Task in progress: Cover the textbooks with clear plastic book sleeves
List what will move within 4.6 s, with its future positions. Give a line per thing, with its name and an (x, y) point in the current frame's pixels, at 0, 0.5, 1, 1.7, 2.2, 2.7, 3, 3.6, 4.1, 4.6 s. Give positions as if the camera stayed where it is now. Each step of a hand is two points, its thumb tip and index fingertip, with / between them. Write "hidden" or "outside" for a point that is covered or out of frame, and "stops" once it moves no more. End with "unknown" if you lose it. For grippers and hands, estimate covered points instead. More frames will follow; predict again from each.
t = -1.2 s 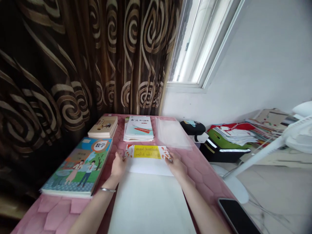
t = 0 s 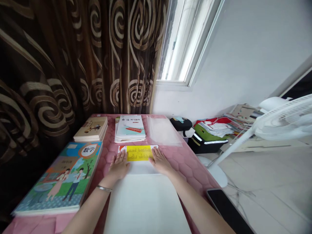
left hand: (129, 163)/(127, 154) (143, 156)/(141, 148) (132, 157)/(130, 148) (143, 157)/(138, 148) (129, 156)/(125, 148) (130, 156)/(127, 148) (130, 157)/(126, 149) (135, 172)/(131, 164) stops
right hand: (149, 157)/(153, 149) (149, 158)/(153, 150) (132, 158)/(134, 151) (148, 155)/(152, 147) (149, 155)/(153, 147) (142, 155)/(145, 148) (151, 155)/(154, 148) (117, 156)/(124, 150) (116, 157)/(122, 151) (118, 148)/(123, 145)

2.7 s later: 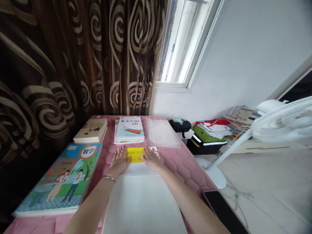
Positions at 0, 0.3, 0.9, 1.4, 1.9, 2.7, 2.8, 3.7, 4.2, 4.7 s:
left hand: (129, 157)/(126, 149) (129, 158)/(125, 150) (134, 173)/(130, 166) (134, 173)/(129, 166) (134, 174)/(130, 165) (157, 170)/(155, 161) (158, 169)/(157, 161) stops
right hand: (141, 156)/(143, 150) (150, 157)/(152, 150) (116, 157)/(123, 152) (115, 159)/(121, 152) (117, 150)/(122, 147) (158, 159)/(157, 162) (158, 159)/(158, 162) (157, 156)/(162, 157) (157, 158)/(161, 158) (155, 149)/(159, 152)

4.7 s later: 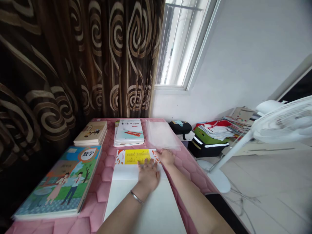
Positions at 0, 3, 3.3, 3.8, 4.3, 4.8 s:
yellow book in clear plastic sleeve: (140, 186) (132, 183) (130, 179) stops
left hand: (159, 172)/(157, 163) (111, 179)/(114, 178) (107, 178)/(111, 176) (109, 183)/(113, 179) stops

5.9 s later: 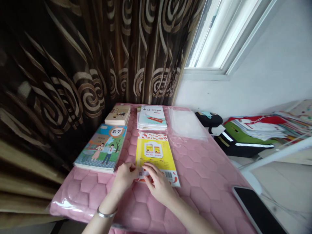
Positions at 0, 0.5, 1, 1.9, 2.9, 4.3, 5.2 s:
left hand: (136, 168)/(136, 173) (137, 176)/(138, 178) (136, 178)/(138, 181) stops
right hand: (147, 175)/(141, 167) (146, 175)/(139, 164) (137, 171)/(136, 173) (136, 171)/(136, 173) (135, 173)/(137, 174) (134, 148)/(138, 137) (155, 163)/(155, 151)

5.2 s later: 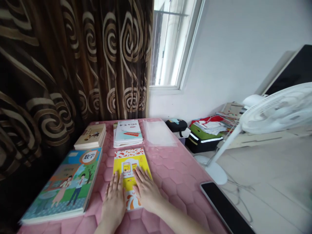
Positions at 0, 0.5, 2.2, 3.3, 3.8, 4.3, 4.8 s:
yellow book in clear plastic sleeve: (132, 175) (133, 177) (131, 177) (138, 173) (139, 173) (137, 168) (138, 168)
left hand: (120, 192)/(122, 178) (129, 166)/(133, 157) (117, 182)/(112, 177) (157, 178)/(157, 171) (119, 168)/(119, 169) unknown
right hand: (133, 185)/(133, 171) (136, 171)/(132, 163) (139, 190)/(141, 176) (150, 165)/(145, 163) (150, 159)/(147, 160) (147, 156)/(146, 156) (144, 163)/(142, 156)

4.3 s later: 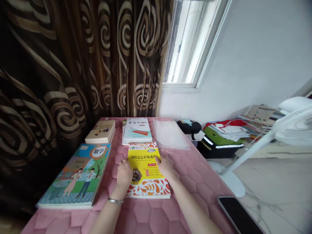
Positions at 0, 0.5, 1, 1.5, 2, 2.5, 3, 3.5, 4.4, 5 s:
right hand: (157, 157)/(155, 157) (152, 164)/(151, 156) (150, 162)/(149, 155) (148, 153)/(151, 147) (151, 166)/(150, 157) (143, 185)/(143, 171) (165, 196)/(159, 179) (160, 196)/(158, 181) (169, 192)/(166, 191) (150, 195)/(147, 194)

